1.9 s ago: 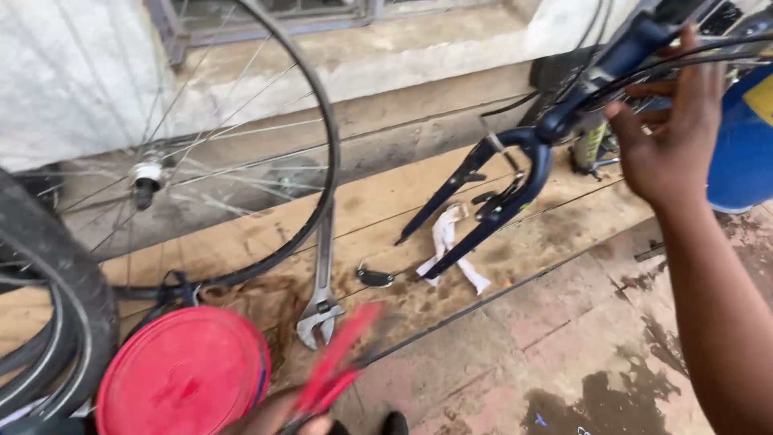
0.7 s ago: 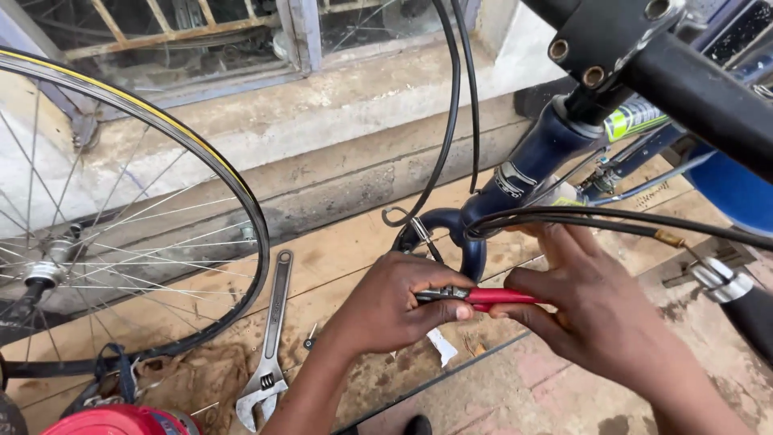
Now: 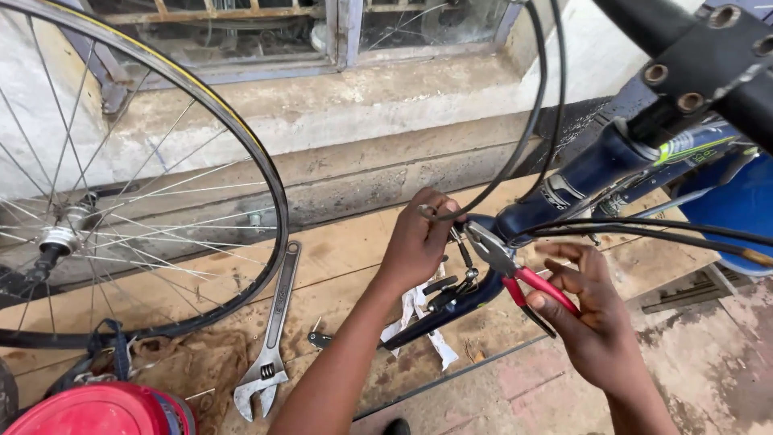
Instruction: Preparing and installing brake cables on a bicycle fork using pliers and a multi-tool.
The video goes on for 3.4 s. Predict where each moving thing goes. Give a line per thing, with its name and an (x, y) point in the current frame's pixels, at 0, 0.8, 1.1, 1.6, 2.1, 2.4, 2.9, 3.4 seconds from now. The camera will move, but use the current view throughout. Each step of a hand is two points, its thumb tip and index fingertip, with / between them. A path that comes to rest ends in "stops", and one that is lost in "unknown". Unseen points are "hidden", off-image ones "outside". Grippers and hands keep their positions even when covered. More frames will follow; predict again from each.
red-handled pliers: (516, 274) (532, 308) (511, 276) (485, 267) (487, 269) (483, 270) (484, 272) (569, 343)
black brake cable with metal guide tube: (505, 172) (527, 170) (527, 179) (534, 188) (531, 191) (530, 187) (516, 191) (527, 178)
left hand: (449, 202)/(463, 224) (457, 219)/(464, 226) (460, 223)/(440, 238) (457, 221)/(449, 231) (456, 220)/(454, 230) (456, 217)/(447, 230) (454, 213)/(448, 230) (455, 209)/(455, 212)
right hand: (531, 296)/(534, 303) (514, 331)/(525, 334) (523, 324)/(527, 287) (489, 294)/(517, 290) (491, 305)/(519, 292) (502, 293)/(521, 297) (490, 304)/(518, 289) (563, 366)/(546, 366)

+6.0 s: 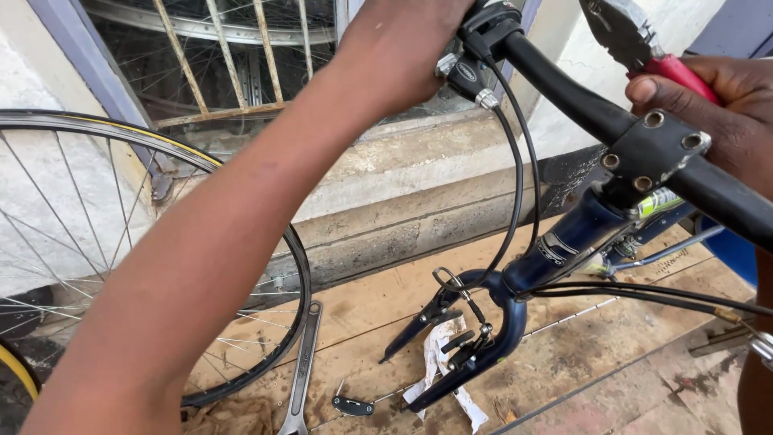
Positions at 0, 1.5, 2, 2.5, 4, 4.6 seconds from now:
red-handled pliers: (655, 63) hidden hidden (578, 395) hidden hidden
black brake cable with metal guide tube: (513, 224) (513, 224) (513, 224) (513, 224) (489, 253) (490, 242)
left hand: (409, 65)/(468, 5) (421, 256)/(426, 267) (501, 343)/(498, 352) (494, 366)/(486, 341) (511, 383)/(464, 286) (501, 361)/(460, 288)

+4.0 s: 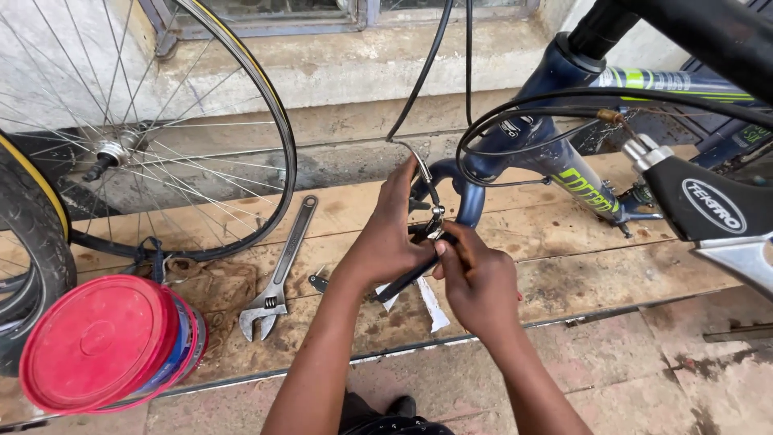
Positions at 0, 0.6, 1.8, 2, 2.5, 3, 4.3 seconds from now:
black brake cable with metal guide tube: (414, 94) (423, 88) (417, 87) (416, 89) (444, 93) (450, 89) (406, 126)
left hand: (435, 251)/(413, 157) (432, 232)/(411, 160) (421, 235)/(417, 157) (418, 224)/(412, 164) (411, 218)/(411, 179) (405, 179)/(403, 190) (368, 172)/(382, 147)
right hand: (445, 245)/(440, 229) (436, 223)/(429, 249) (423, 208)/(436, 199) (395, 182)/(403, 122) (415, 169)/(403, 159) (412, 153)/(401, 147) (404, 235)/(424, 205)

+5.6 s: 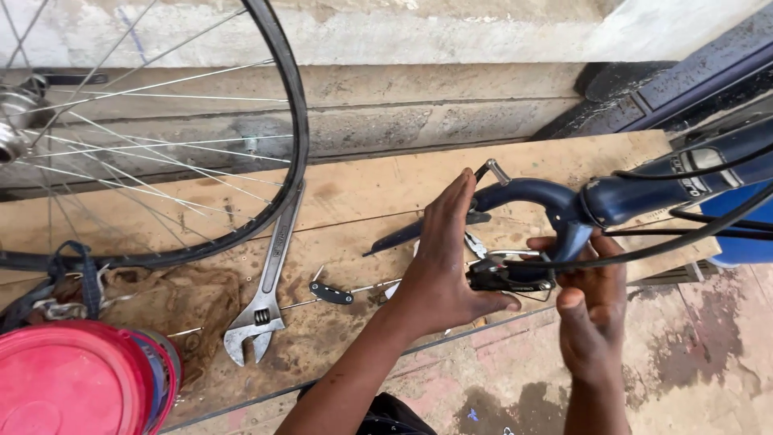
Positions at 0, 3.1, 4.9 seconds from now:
left hand: (523, 307)/(470, 177) outside unknown

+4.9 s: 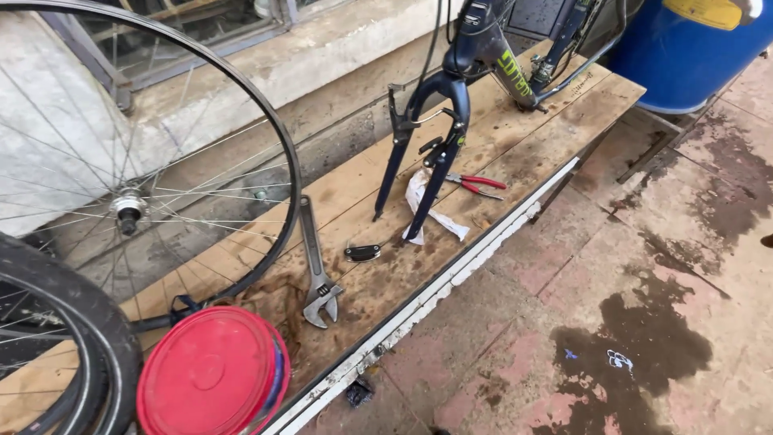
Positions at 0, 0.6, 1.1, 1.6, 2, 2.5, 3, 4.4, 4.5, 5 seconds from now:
black folding multi-tool: (362, 253) (362, 253) (362, 253) (362, 253) (367, 255) (373, 251) (454, 190) (441, 194) (439, 196) (437, 207)

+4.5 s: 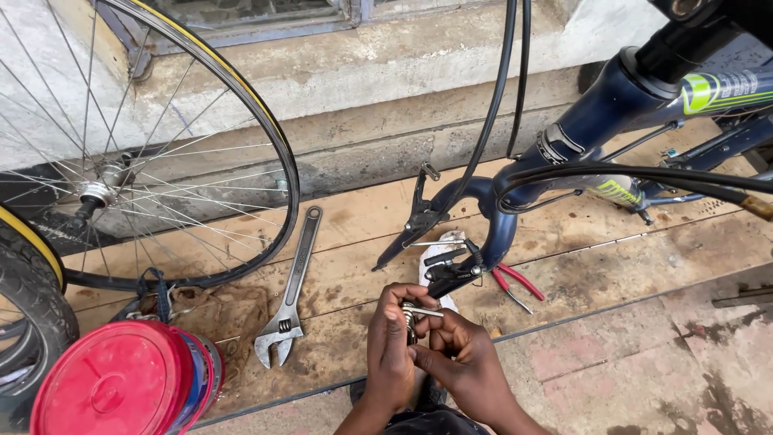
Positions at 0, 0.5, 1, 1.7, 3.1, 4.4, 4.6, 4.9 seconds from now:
black folding multi-tool: (413, 324) (407, 331) (412, 353) (430, 354) (398, 322) (454, 302) (453, 294) (449, 289)
left hand: (391, 306)/(425, 299) (392, 272)/(424, 298) (401, 286)/(427, 305) (430, 311)/(438, 321) (379, 282)/(376, 283) (467, 296)/(467, 287) (471, 282)/(468, 274) (462, 271)/(461, 265)
right hand: (411, 348)/(415, 338) (416, 340)/(420, 321) (428, 333)/(415, 318) (439, 317)/(444, 328) (444, 350)/(431, 318) (494, 269)/(479, 275) (492, 268)/(477, 275) (488, 262)/(475, 270)

